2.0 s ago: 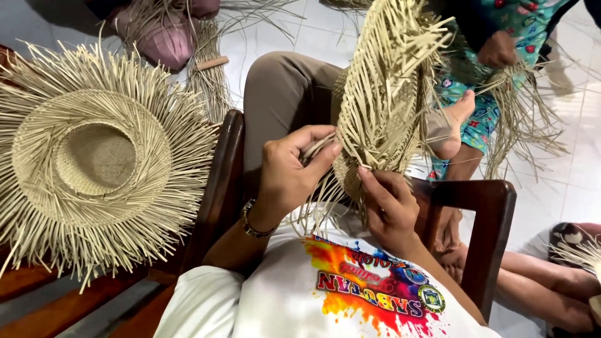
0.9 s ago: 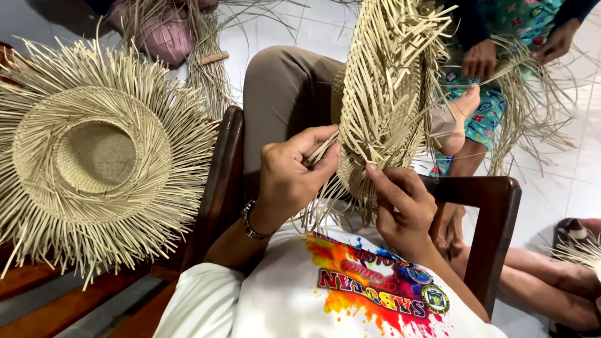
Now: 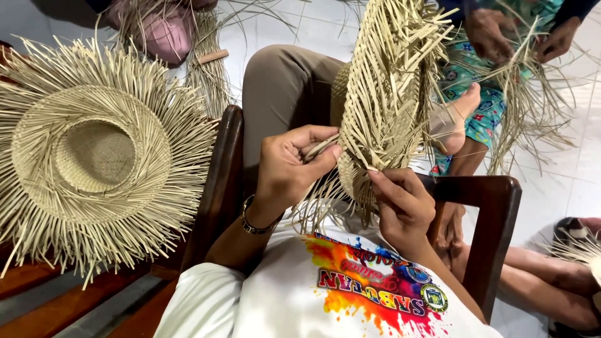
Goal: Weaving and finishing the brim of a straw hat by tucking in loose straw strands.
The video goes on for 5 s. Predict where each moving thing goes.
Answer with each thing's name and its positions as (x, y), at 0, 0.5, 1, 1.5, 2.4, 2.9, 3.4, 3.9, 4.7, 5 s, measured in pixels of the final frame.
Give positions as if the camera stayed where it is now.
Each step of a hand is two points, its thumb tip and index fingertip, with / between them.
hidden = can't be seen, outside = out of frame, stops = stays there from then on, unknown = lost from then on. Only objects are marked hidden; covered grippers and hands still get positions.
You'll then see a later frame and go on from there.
partly woven straw hat with folded brim edge: (385, 99) (383, 98) (379, 98) (381, 99) (368, 96) (372, 100) (368, 99) (364, 101) (370, 98) (365, 99)
left hand: (333, 150)/(337, 134) (331, 150)/(334, 137) (325, 152)/(334, 143) (327, 148)/(340, 147) (320, 152)/(330, 153) (293, 144)/(315, 132) (283, 200)/(303, 209) (314, 140)/(312, 139) (283, 152)/(286, 155) (321, 155)/(318, 144)
right hand: (377, 181)/(370, 171) (372, 182)/(368, 170) (384, 179)/(362, 174) (377, 178)/(363, 171) (378, 176)/(359, 171) (367, 170)/(363, 161) (366, 169)/(356, 157) (354, 173)/(351, 165) (360, 168)/(356, 156) (353, 167)/(349, 159)

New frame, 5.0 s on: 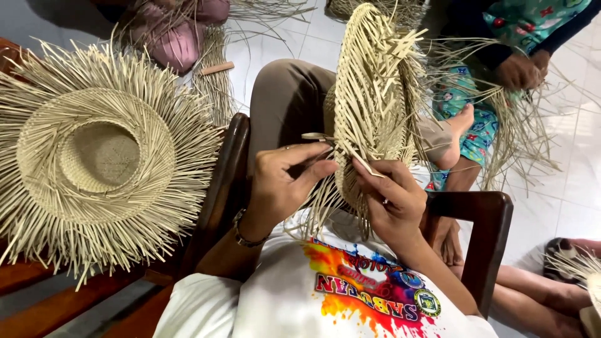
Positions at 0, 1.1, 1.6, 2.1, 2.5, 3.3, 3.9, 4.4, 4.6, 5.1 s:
left hand: (334, 159)/(330, 148) (333, 153)/(338, 157) (331, 145)/(336, 144) (314, 138)/(315, 122) (323, 136)/(323, 134) (316, 147)/(323, 145) (327, 149)/(338, 147) (328, 148)/(341, 154) (330, 149)/(343, 152) (316, 138)/(325, 140)
right hand: (361, 173)/(358, 164) (379, 199)/(368, 184) (379, 202)/(365, 186) (383, 206)/(369, 189) (373, 205)/(364, 185) (401, 185)/(423, 159) (384, 181)/(363, 163) (369, 179)/(358, 162) (364, 180)/(358, 160) (392, 183)/(385, 167)

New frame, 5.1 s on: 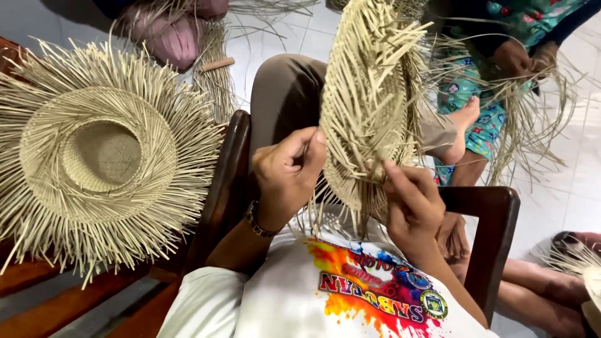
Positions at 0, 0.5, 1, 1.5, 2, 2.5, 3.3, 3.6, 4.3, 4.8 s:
partly woven straw hat with folded brim edge: (369, 105) (384, 109) (387, 106) (387, 105) (394, 106) (392, 109) (389, 114) (386, 114) (386, 115) (388, 119)
left hand: (316, 135)/(325, 137) (342, 153)/(350, 159) (341, 156)/(351, 160) (343, 159)/(348, 164) (348, 158)/(355, 164) (347, 158)/(354, 163) (345, 159)/(352, 166) (346, 158)/(352, 169) (341, 152)/(349, 163) (347, 153)/(355, 164)
right hand: (394, 180)/(387, 164) (375, 182)/(379, 170) (373, 159)/(378, 162) (401, 189)/(386, 178) (410, 189)/(391, 179) (405, 189)/(387, 176) (398, 188)/(384, 176) (394, 184)/(382, 172) (393, 189)/(377, 175) (404, 191)/(384, 178)

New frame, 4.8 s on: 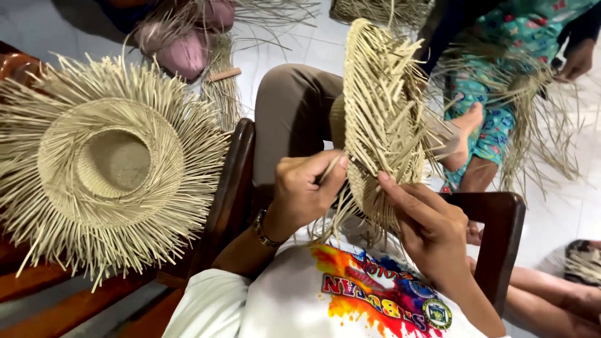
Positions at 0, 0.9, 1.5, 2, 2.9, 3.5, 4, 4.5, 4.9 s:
left hand: (343, 155)/(351, 167) (340, 153)/(345, 174) (338, 154)/(346, 169) (328, 152)/(336, 150) (297, 195)/(332, 189) (325, 155)/(327, 149) (327, 148)/(327, 147) (335, 150)/(327, 136) (339, 166)/(341, 163)
right hand: (400, 193)/(380, 179) (376, 184)/(373, 171) (391, 180)/(378, 182) (380, 177)/(372, 169) (376, 179)/(382, 170) (372, 180)/(377, 171) (371, 182)/(374, 172) (370, 181)/(374, 169) (364, 178)/(367, 168)

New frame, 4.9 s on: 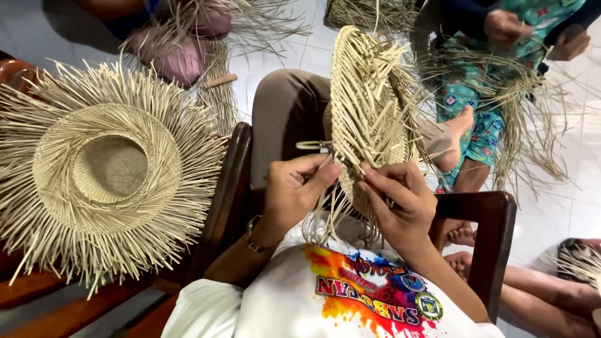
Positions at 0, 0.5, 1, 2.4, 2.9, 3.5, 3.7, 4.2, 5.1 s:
left hand: (337, 166)/(339, 164) (328, 156)/(335, 154) (337, 161)/(338, 152) (314, 144)/(315, 136) (316, 150)/(322, 146) (319, 155)/(325, 150) (322, 156)/(331, 150) (325, 155)/(333, 150) (329, 157)/(329, 149)
right hand: (361, 179)/(365, 169) (371, 193)/(368, 179) (384, 198)/(374, 191) (386, 221)/(381, 205) (382, 215)/(380, 199) (400, 199)/(381, 187) (404, 190)/(367, 173) (389, 186)/(360, 168) (400, 192)/(367, 180)

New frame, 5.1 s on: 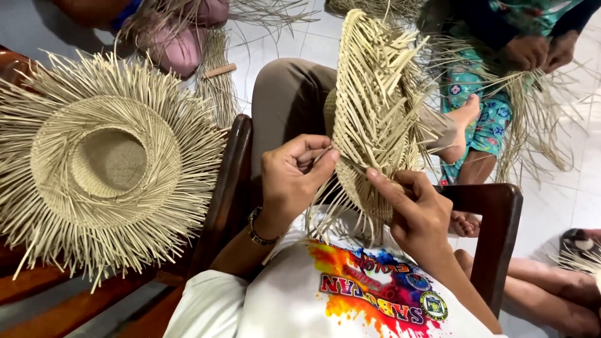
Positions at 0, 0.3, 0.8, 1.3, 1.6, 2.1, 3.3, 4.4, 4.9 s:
thin metal weaving needle: (355, 164) (359, 169) (363, 166) (366, 167) (365, 165) (370, 169) (370, 169) (366, 167) (363, 165)
left hand: (332, 152)/(332, 144) (335, 154)/(333, 146) (336, 163)/(336, 146) (339, 161)/(340, 143) (343, 162)/(343, 144) (343, 163)/(346, 149) (341, 164)/(341, 148) (341, 160)/(341, 144) (340, 158)/(338, 143)
right hand: (406, 188)/(371, 176) (407, 191)/(375, 182) (417, 196)/(380, 179) (420, 193)/(385, 179) (419, 191)/(383, 176) (430, 200)/(391, 180) (426, 199)/(392, 183) (419, 192)/(386, 177) (406, 182)/(379, 173)

